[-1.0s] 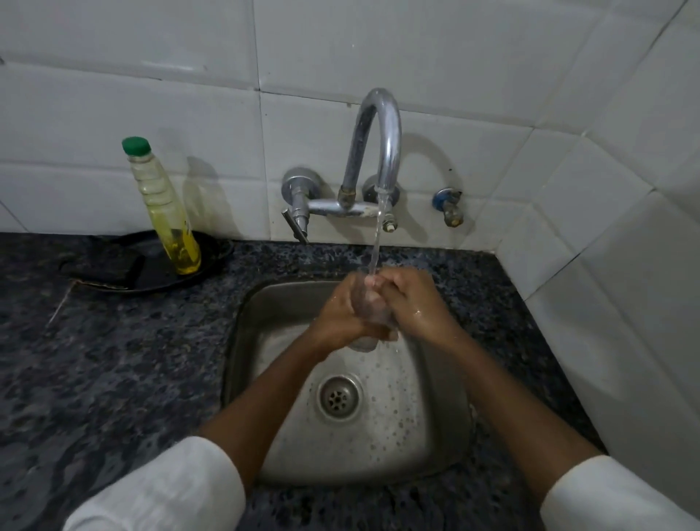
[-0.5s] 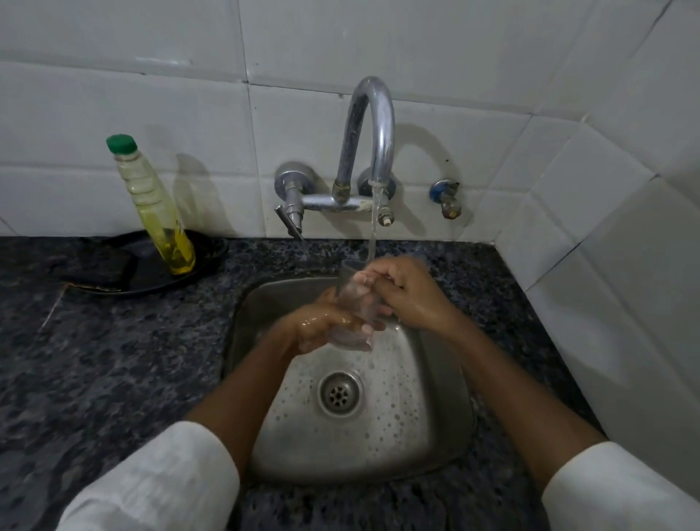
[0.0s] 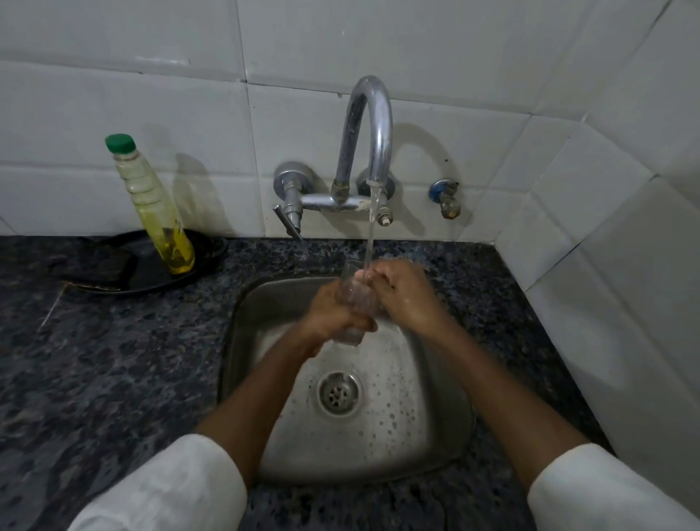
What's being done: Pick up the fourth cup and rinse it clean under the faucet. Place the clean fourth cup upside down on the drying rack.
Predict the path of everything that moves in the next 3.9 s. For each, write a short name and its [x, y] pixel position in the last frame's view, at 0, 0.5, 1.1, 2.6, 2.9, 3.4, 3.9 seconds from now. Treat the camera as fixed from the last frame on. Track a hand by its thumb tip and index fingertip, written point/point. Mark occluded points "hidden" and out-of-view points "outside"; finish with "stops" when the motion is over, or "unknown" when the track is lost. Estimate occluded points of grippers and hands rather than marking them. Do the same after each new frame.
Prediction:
clear drinking glass: [354, 307] [363, 305] [298, 316] [338, 378] [287, 362] outside outside
left hand: [372, 329]/[368, 299] [373, 342]/[360, 311] [309, 337]/[308, 291] [294, 356]/[302, 330] [205, 358]/[211, 334] outside outside
right hand: [359, 267]/[362, 292] [368, 275]/[371, 298] [346, 301]/[341, 302] [318, 398]/[335, 355] [270, 393]/[282, 333] outside outside

